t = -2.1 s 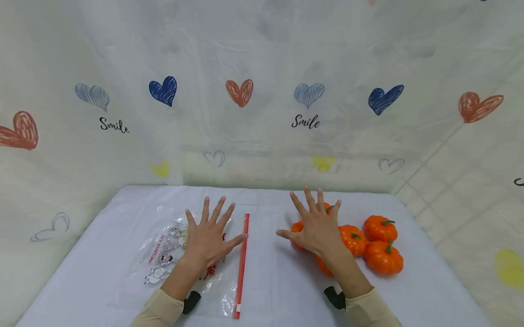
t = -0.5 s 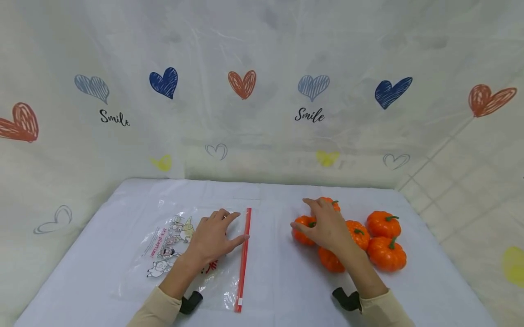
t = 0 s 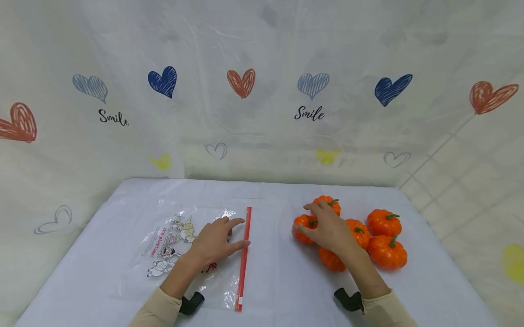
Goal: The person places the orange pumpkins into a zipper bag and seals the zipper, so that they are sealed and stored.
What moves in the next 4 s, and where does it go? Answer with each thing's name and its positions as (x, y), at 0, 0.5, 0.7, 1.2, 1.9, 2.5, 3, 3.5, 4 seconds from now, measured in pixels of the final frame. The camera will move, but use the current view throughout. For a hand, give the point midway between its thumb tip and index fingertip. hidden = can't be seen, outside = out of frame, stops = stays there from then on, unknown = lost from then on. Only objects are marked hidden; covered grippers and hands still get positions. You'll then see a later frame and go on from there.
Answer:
small orange pumpkin: (307, 229) (307, 229) (306, 228) (305, 228) (302, 226) (294, 224) (289, 216) (280, 216) (270, 217)
right hand: (307, 219) (307, 223) (306, 225) (305, 226) (305, 228) (302, 226) (297, 217) (290, 217) (280, 218)

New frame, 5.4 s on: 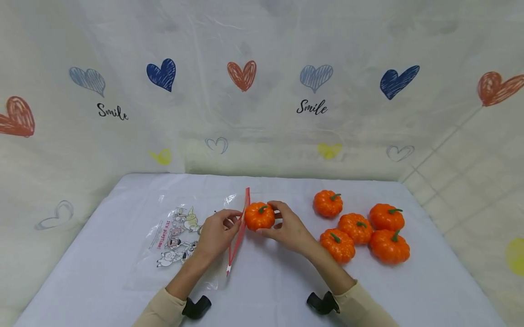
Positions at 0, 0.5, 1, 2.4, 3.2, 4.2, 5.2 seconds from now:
small orange pumpkin: (260, 217) (260, 220) (256, 220) (250, 218) (247, 217) (242, 216) (242, 216)
right hand: (269, 218) (268, 220) (264, 220) (264, 220) (263, 220) (266, 215) (298, 211)

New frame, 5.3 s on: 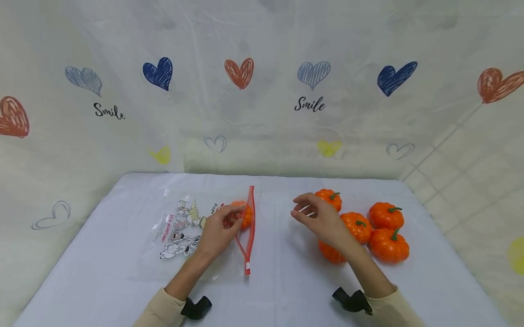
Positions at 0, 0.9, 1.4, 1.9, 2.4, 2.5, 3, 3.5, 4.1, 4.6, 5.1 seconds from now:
small orange pumpkin: (336, 247) (336, 247) (336, 247) (336, 247) (334, 245) (334, 245) (327, 244) (317, 241) (309, 236) (302, 234) (293, 227)
right hand: (300, 210) (326, 221) (338, 226) (346, 231) (348, 238) (348, 240) (340, 242) (328, 238) (320, 236) (313, 236) (304, 227)

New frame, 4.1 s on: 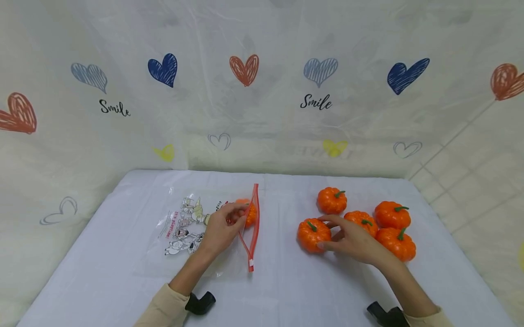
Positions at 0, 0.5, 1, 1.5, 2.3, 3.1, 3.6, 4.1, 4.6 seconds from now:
small orange pumpkin: (314, 235) (307, 233) (298, 226) (288, 221) (276, 217) (267, 215) (265, 215) (261, 215) (256, 214)
right hand: (325, 235) (318, 236) (309, 226) (300, 222) (288, 219) (277, 215) (277, 216) (274, 216) (268, 214)

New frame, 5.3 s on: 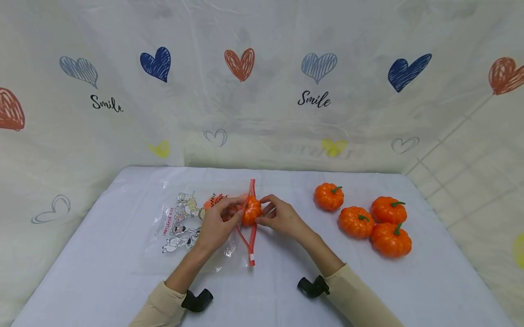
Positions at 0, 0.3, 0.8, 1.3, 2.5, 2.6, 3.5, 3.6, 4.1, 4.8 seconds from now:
right hand: (264, 213) (262, 213) (259, 213) (267, 207) (299, 188) (303, 187) (330, 183) (331, 184) (338, 190) (332, 197)

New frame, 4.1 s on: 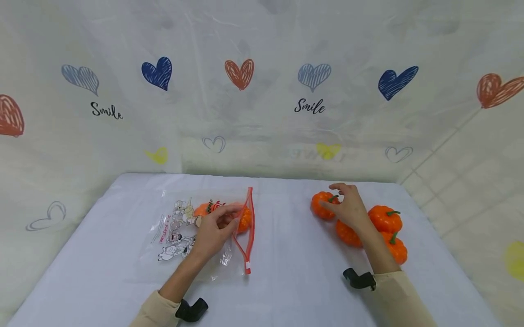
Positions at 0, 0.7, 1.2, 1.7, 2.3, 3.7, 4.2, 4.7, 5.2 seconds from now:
small orange pumpkin: (325, 205) (322, 206) (313, 211) (301, 210) (288, 208) (264, 219) stops
right hand: (333, 195) (328, 202) (318, 207) (309, 209) (300, 210) (276, 219) (274, 220) stops

